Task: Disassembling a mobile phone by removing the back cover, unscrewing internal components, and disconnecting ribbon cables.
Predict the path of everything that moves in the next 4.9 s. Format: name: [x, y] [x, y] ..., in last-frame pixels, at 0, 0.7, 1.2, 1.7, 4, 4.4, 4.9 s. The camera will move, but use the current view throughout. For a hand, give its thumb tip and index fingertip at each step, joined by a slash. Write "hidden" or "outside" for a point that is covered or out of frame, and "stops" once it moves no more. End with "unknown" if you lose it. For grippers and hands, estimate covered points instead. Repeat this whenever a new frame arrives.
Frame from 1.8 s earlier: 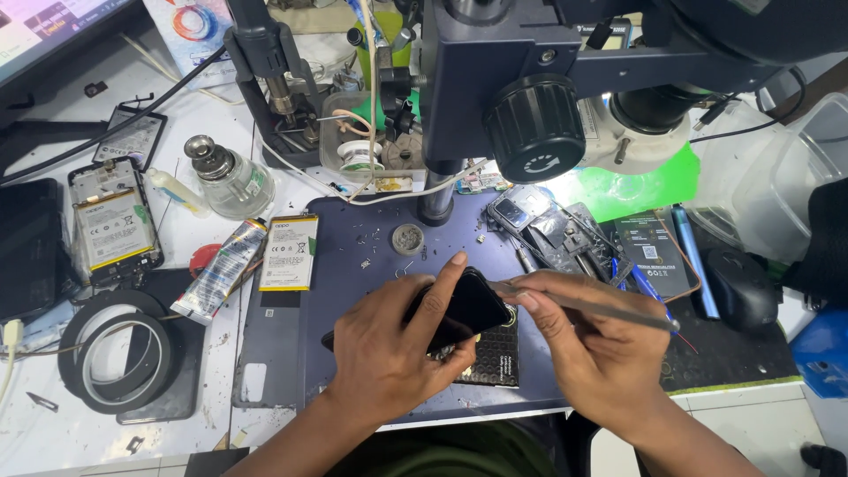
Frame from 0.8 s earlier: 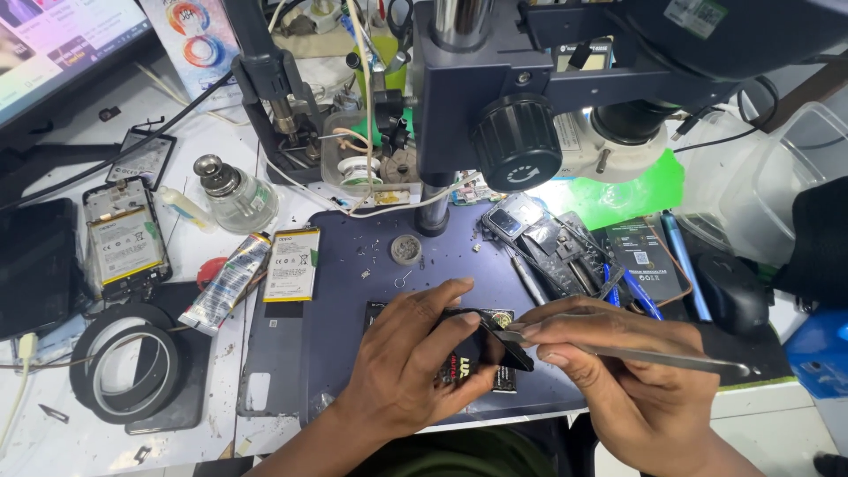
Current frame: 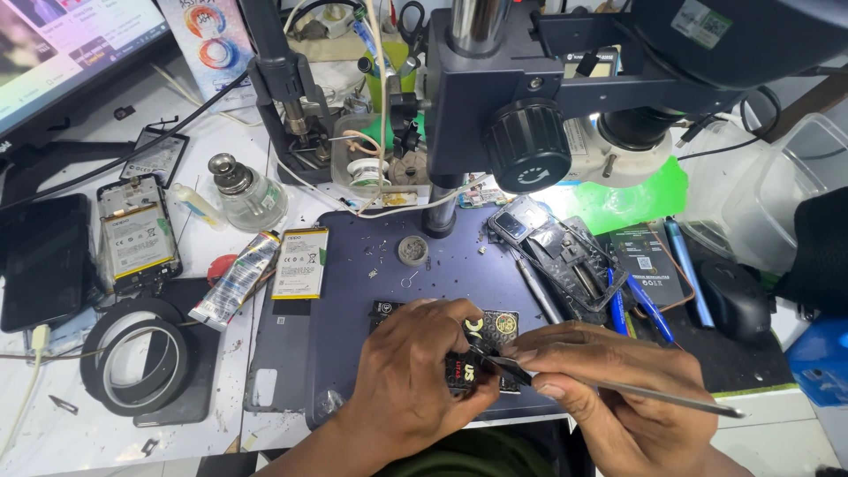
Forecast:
black smartphone: [477, 358] [454, 340] [451, 332] [380, 282] [485, 354] [485, 350] [475, 342]
flat metal pry tool: [620, 386] [714, 239] [692, 220] hidden hidden hidden hidden
green plastic sheet: [628, 199] [628, 199] [628, 199] [628, 199] hidden [643, 419] [501, 429]
left hand: [497, 366]/[456, 335] [471, 366]/[432, 339] [476, 350]/[413, 340] [430, 305]/[336, 259] [503, 370]/[458, 331] [509, 374]/[463, 329] [477, 333]/[460, 336]
right hand: [542, 372]/[534, 356] [698, 251]/[719, 257] [684, 217]/[682, 222] [676, 243]/[683, 232] unknown

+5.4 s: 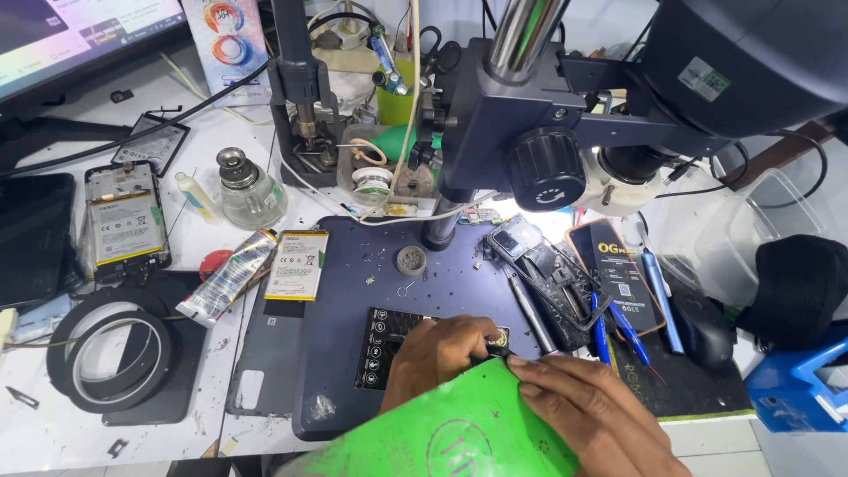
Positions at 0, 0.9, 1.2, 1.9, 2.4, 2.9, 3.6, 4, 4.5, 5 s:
black smartphone: [493, 350] [523, 375] [532, 381] [518, 371] [518, 372] [480, 354] [414, 318] [405, 317] [409, 324] [398, 314]
green plastic sheet: [457, 437] [584, 447] [539, 450] [559, 453] [547, 452] [601, 373] [573, 409] [548, 416] [513, 419] [534, 399]
left hand: [487, 360]/[476, 354] [511, 377]/[510, 372] [510, 361]/[521, 367] [509, 385]/[506, 360] [512, 380]/[503, 364] [494, 388]/[450, 292] [356, 266]/[380, 282] [377, 279]/[399, 299] [395, 293]/[422, 310] [378, 269]/[407, 310]
right hand: [524, 417]/[511, 373] [568, 405]/[544, 393] [575, 436]/[545, 391] [547, 460]/[531, 396] [543, 445]/[530, 387] [546, 375]/[550, 360] [482, 356]/[490, 340] [467, 354]/[479, 329] [473, 352]/[469, 322] [450, 347]/[460, 322]

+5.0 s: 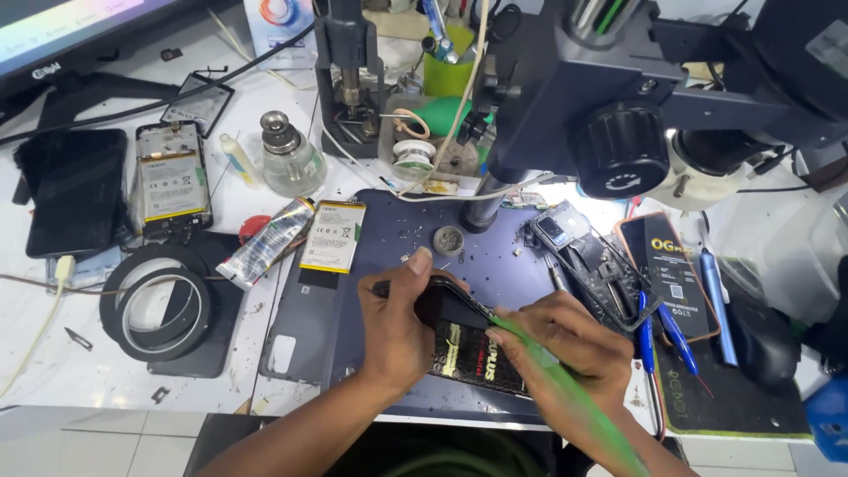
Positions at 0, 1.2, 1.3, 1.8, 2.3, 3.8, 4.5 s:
black smartphone: [437, 297] [423, 316] [417, 295] [493, 300] [492, 314] [499, 281] [464, 288]
green plastic sheet: [576, 400] [483, 419] [451, 406] [718, 311] [664, 392] [755, 369] [597, 385]
left hand: [420, 248]/[446, 293] [448, 287]/[443, 296] [433, 286]/[435, 293] [532, 340]/[471, 240] [532, 334]/[471, 254] [477, 305]/[427, 195] [465, 266]/[426, 247]
right hand: [491, 337]/[504, 312] [486, 347]/[482, 303] [486, 341]/[475, 300] [553, 315]/[577, 320] [541, 343]/[547, 338] [634, 327]/[731, 340] [535, 356]/[541, 325]

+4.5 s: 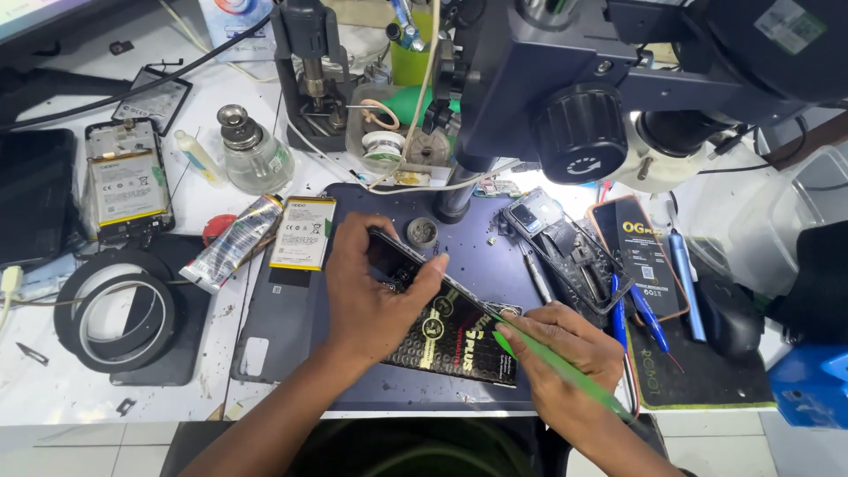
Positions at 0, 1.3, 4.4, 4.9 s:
green plastic sheet: [570, 371] [552, 267] hidden hidden
left hand: [435, 259]/[394, 242] [416, 249]/[397, 242] unknown
right hand: [509, 346]/[514, 314] [520, 310]/[534, 280] unknown

